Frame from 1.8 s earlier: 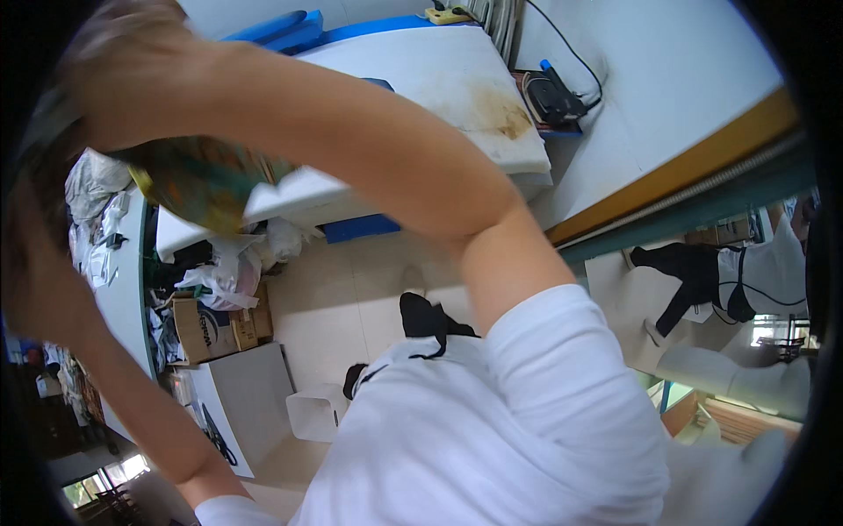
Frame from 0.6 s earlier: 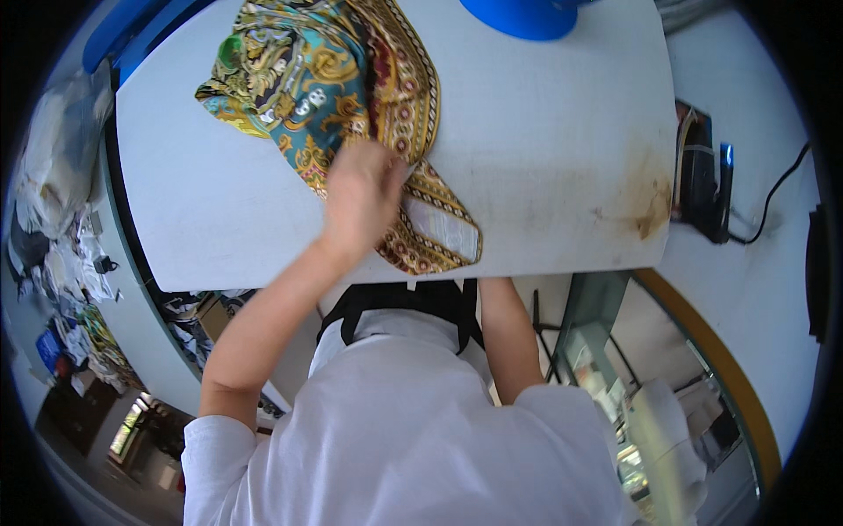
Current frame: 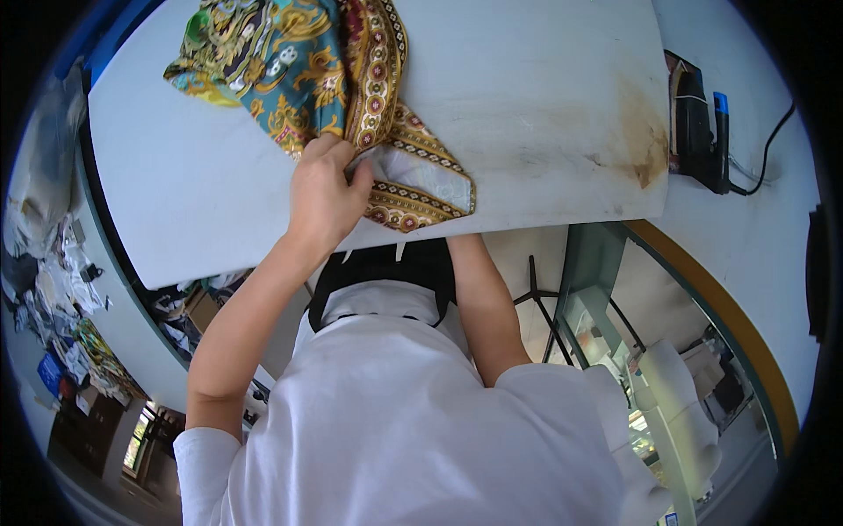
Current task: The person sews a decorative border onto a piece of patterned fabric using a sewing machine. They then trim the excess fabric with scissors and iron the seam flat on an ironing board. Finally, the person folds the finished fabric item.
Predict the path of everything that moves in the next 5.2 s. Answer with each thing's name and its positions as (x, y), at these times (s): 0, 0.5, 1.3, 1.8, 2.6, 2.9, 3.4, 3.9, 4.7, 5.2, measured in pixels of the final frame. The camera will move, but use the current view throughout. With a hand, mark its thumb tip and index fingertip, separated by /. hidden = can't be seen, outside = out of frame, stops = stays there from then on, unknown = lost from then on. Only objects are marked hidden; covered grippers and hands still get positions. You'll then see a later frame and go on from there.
gold, red and teal patterned fabric garment: (323, 79) (301, 95) (252, 83) (151, 99) (408, 34) (409, 51) (409, 69) (412, 67) (416, 73) (421, 73)
black steam iron with blue handle: (695, 129) (695, 129) (695, 129) (695, 129) (695, 129) (695, 131) (698, 159) (530, 150) (586, 166) (589, 169)
left hand: (362, 159)/(346, 164) (345, 223)/(338, 243) (50, 322)/(38, 274) unknown
right hand: (462, 158)/(443, 154) (424, 171)/(423, 160) (350, 60)/outside (347, 60)/(323, 47) (603, 74)/(592, 65) (696, 98)/(707, 86) (717, 129)/(710, 141) (524, 153)/(543, 132) (643, 227)/(650, 175) (577, 153)/(589, 138)

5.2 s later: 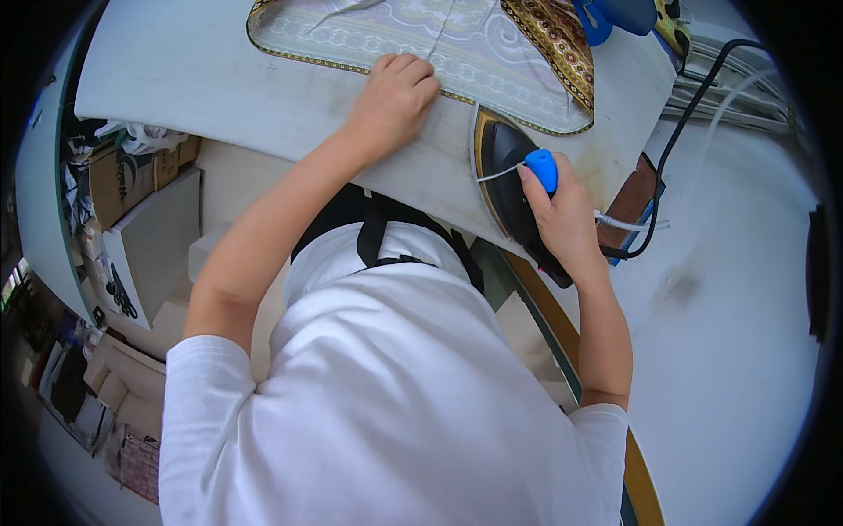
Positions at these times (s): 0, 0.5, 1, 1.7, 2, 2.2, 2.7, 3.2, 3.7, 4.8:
gold, red and teal patterned fabric garment: (428, 39) (427, 33) (412, 30) (409, 31) (411, 32) (409, 32) (396, 18) (379, 11) (393, 5) (393, 5)
black steam iron with blue handle: (520, 191) (482, 143) (459, 135) (445, 133) (448, 137) (428, 130) (421, 118) (318, 69) (487, 161) (432, 90)
left hand: (429, 97)/(432, 88) (412, 70)/(412, 64) (392, 73)/(388, 64) (393, 75)/(387, 64) (396, 73)/(391, 61) (379, 67)/(380, 58) (271, 35)/(248, 34) (263, 52)/(254, 52) (268, 56)/(258, 39) (347, 38)/(356, 4)
right hand: (518, 167)/(534, 165) (476, 135)/(502, 133) (461, 135)/(489, 129) (444, 131)/(477, 130) (442, 134)/(475, 133) (423, 124)/(458, 125) (424, 110)/(458, 114) (322, 76)/(363, 70) (495, 138)/(519, 153) (438, 64)/(469, 79)

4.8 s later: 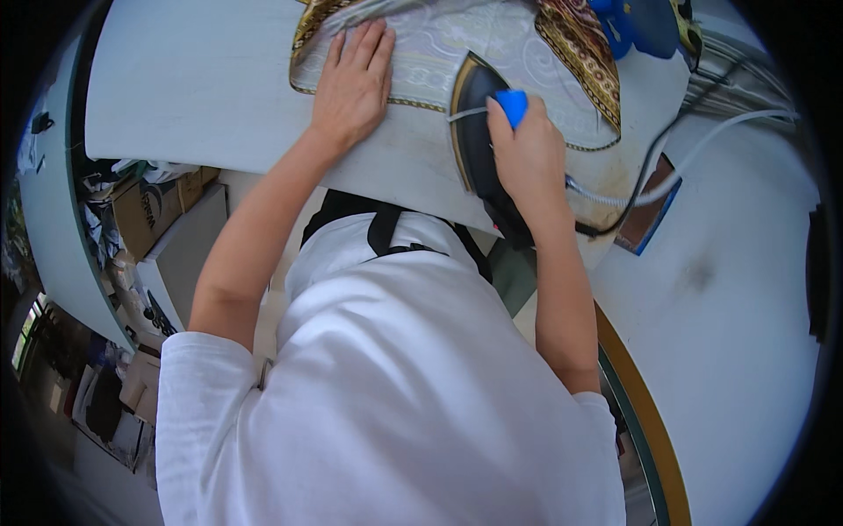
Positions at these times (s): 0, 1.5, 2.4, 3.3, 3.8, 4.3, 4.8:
gold, red and teal patterned fabric garment: (448, 42) (490, 47) outside (432, 69) stops
black steam iron with blue handle: (490, 138) (610, 237) (610, 237) (598, 252) (570, 248) (490, 200) (469, 183)
left hand: (382, 65)/(387, 30) (353, 29)/(340, 34) unknown
right hand: (483, 100)/(510, 109) (388, 99)/(417, 48) (744, 155)/(730, 111) (626, 211)/(646, 200) (580, 229)/(584, 227) (487, 191)/(509, 191) (468, 174)/(491, 176)

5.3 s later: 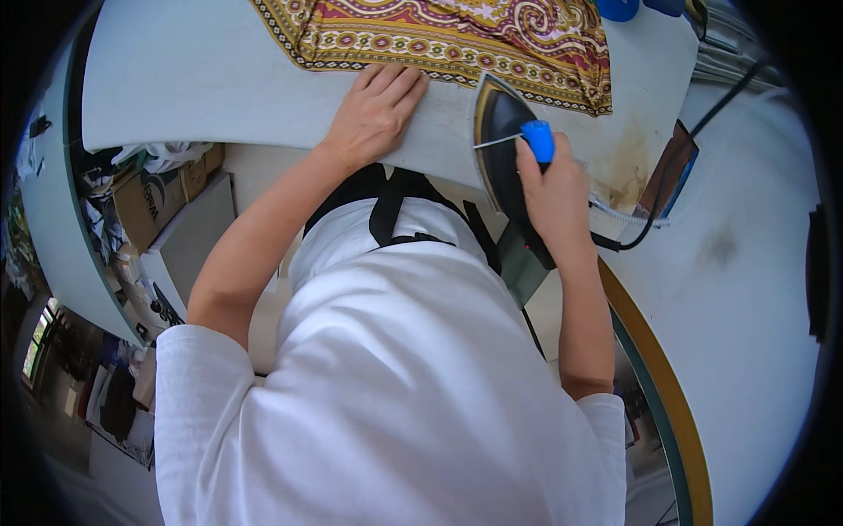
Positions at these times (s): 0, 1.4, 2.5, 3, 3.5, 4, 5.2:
black steam iron with blue handle: (516, 158) (496, 117) (581, 157) (630, 198) (571, 163) (497, 115) (497, 116)
left hand: (405, 107)/(426, 80) (403, 99)/(420, 71) (344, 43)/(359, 12) (371, 98)/(389, 73) (292, 52)/(271, 52) (335, 62)/(338, 71) (373, 71)/(369, 70)
right hand: (515, 142)/(537, 148) (496, 120)/(521, 120) (589, 136)/(599, 145) (654, 170)/(649, 184) (572, 148)/(586, 145) (496, 112)/(522, 104) (492, 119)/(520, 111)

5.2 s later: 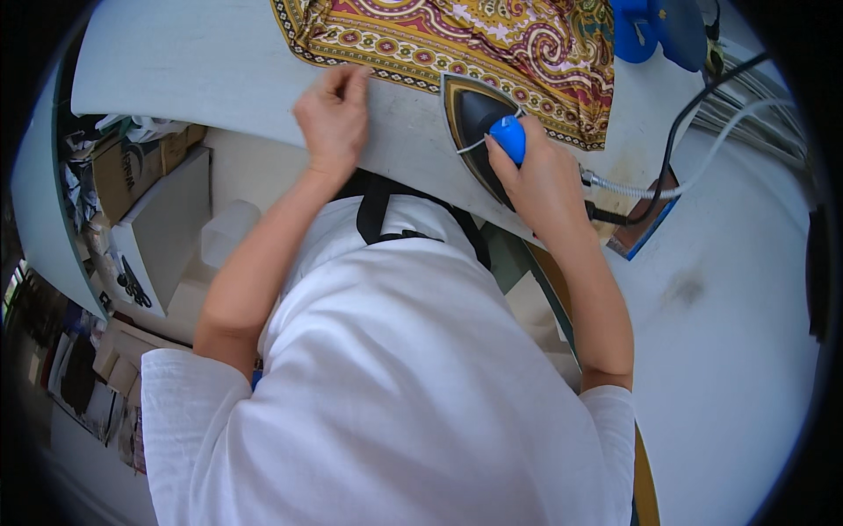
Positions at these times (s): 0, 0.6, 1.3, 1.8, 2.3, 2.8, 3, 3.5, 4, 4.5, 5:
gold, red and teal patterned fabric garment: (461, 37) (463, 29) (463, 29) (514, 20) (339, 9) outside outside (285, 60) (394, 341) (363, 422) (274, 429)
black steam iron with blue handle: (495, 142) (427, 100) (650, 230) (660, 224) (660, 224) (660, 224) (660, 224) (660, 224) (655, 206) (654, 242) (657, 223)
left hand: (377, 72)/(372, 70) (306, 34)/outside (295, 22)/(286, 31) (392, 12)/outside (108, 292)/(123, 279) outside outside (248, 17)/(273, 14) (357, 395)/(332, 347) (312, 508)/(307, 481) (247, 466)/(239, 454)
right hand: (488, 142)/(518, 138) (419, 103)/(454, 100) (670, 211)/(670, 225) (675, 223)/(680, 230) (426, 127)/(416, 121) (386, 114)/(377, 105) (376, 101)/(367, 90) (468, 221)/(459, 219) (659, 219)/(667, 222) (630, 224)/(652, 222) (634, 221)/(662, 222)

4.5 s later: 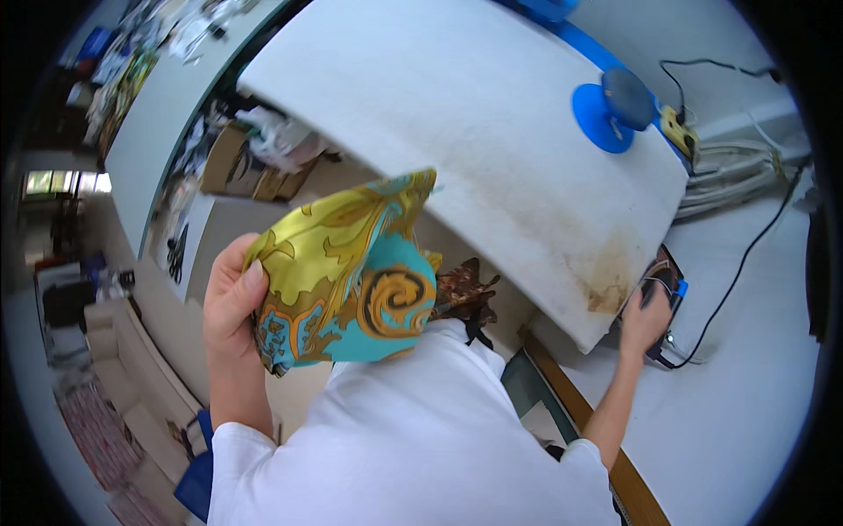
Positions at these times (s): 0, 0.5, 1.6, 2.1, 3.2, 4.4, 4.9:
gold, red and teal patterned fabric garment: (349, 276) (233, 352) (202, 443) (176, 402) (82, 323) (67, 210) (60, 165)
left hand: (246, 272)/(273, 246) (180, 353)/(186, 333) (175, 455)/(173, 443) (155, 421)/(157, 415) (87, 335)/(86, 328) (63, 217)/(61, 217) unknown
right hand: (633, 290)/(653, 284) (643, 308)/(670, 304) (167, 383)/(179, 384) (154, 384)/(161, 392) (70, 319)/(71, 321) (64, 195)/(63, 192) (60, 160)/(63, 155)

